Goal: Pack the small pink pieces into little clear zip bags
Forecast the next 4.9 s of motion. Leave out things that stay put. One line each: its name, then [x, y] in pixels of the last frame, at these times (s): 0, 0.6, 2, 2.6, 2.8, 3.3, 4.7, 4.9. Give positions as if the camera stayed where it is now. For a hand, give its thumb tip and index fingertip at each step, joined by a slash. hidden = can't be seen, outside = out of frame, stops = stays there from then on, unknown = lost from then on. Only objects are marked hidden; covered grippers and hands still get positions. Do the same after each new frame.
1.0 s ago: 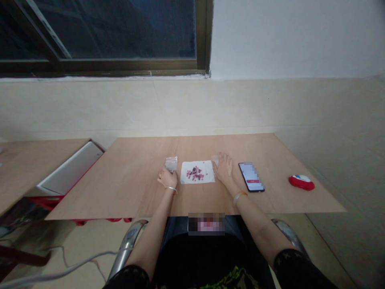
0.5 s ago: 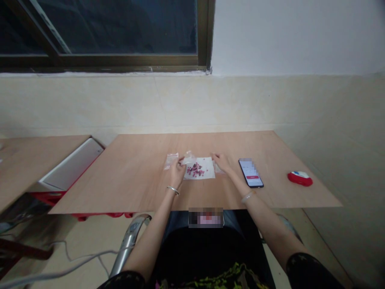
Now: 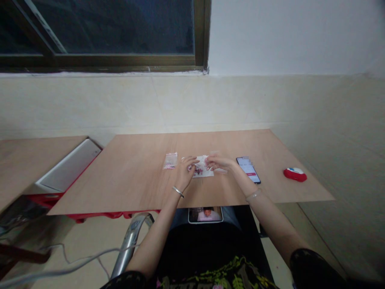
small clear zip bag: [200, 163] [202, 162] [205, 157] [212, 148] [205, 151] [208, 148] [214, 155] [214, 155]
bunch of small pink pieces: hidden hidden hidden [198, 166] [198, 168] [199, 171] hidden [190, 175]
left hand: [194, 166]/[199, 162] [206, 158]/[203, 166] [201, 162]/[205, 154] [194, 161]/[200, 159] [202, 159]/[208, 156] [200, 168]/[199, 164] unknown
right hand: [205, 162]/[205, 164] [201, 161]/[200, 162] [208, 149]/[207, 152] [202, 151]/[214, 142] [197, 160]/[212, 143] [202, 154]/[215, 141] unknown

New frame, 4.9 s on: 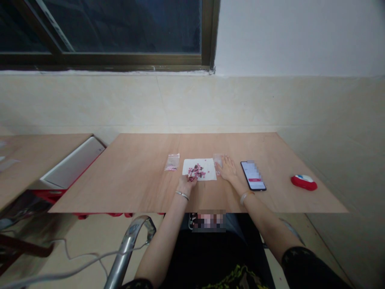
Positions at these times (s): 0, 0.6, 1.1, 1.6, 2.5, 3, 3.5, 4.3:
small clear zip bag: [173, 162] [173, 162] [173, 162] [173, 160] [193, 155] [196, 161] [202, 164] [203, 164]
left hand: [187, 167]/[191, 166] [188, 173]/[190, 168] [176, 165]/[172, 164] [173, 165]/[169, 165] [193, 161]/[188, 155] [189, 155]/[182, 148] [206, 161]/[203, 165] [206, 157]/[204, 166]

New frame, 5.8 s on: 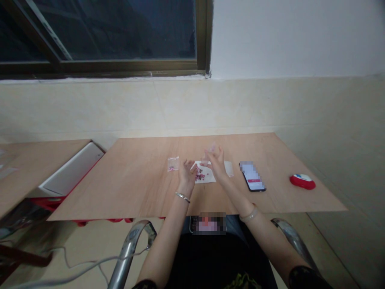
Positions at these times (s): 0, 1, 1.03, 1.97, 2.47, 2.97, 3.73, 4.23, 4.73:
small clear zip bag: [214, 151] [218, 155] [218, 157] [217, 163] stops
bunch of small pink pieces: [191, 174] [190, 182] [190, 182] [185, 184] [187, 181] [189, 178] hidden hidden hidden
right hand: [205, 152]/[216, 145] [216, 158]/[227, 147] [217, 160]/[227, 149] [215, 167]/[220, 159] [215, 167]/[217, 159] [215, 168]/[217, 159] [215, 167]/[217, 159] [218, 164]/[222, 155] [223, 168]/[222, 167]

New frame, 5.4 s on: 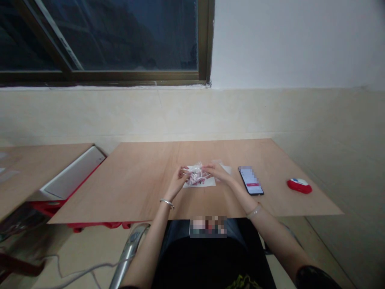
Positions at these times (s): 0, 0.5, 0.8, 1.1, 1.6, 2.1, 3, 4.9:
small clear zip bag: [196, 172] [203, 175] [209, 174] [209, 176] [208, 175] [205, 177] [208, 169] [224, 157]
bunch of small pink pieces: [196, 176] [203, 180] hidden hidden hidden hidden hidden hidden
left hand: [190, 173]/[188, 170] [200, 172]/[198, 168] [211, 176]/[210, 167] [209, 174]/[211, 175] [210, 170]/[209, 177] [209, 164]/[207, 177] [206, 170]/[210, 170] unknown
right hand: [202, 169]/[200, 169] [206, 174]/[207, 173] [207, 171]/[208, 173] [210, 173]/[209, 175] [209, 168]/[211, 172] [205, 163]/[206, 170] [211, 167]/[210, 173] [216, 157]/[230, 148]

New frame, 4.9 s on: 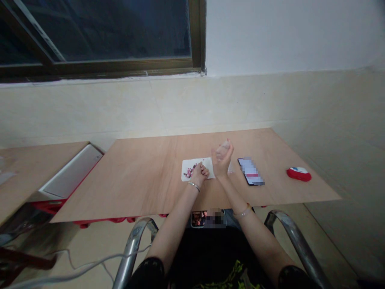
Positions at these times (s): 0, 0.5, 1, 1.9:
small clear zip bag: [223, 149] [217, 161] stops
right hand: [214, 150]/[228, 139] [221, 161]/[227, 156] [217, 164]/[225, 155] [216, 163]/[224, 158]

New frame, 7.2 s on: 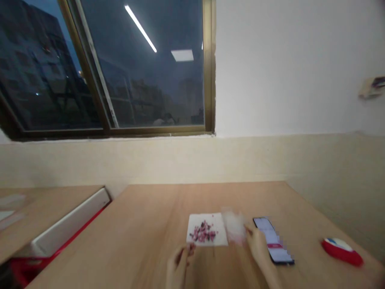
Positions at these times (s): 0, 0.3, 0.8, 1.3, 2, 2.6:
small clear zip bag: [241, 223] [251, 214] [234, 223] [230, 225] [226, 229] [223, 228]
right hand: [245, 227]/[240, 226] [252, 221]/[249, 218] [241, 223]/[243, 223] [229, 228]/[231, 226] [228, 236]/[232, 237] [220, 239]/[220, 215]

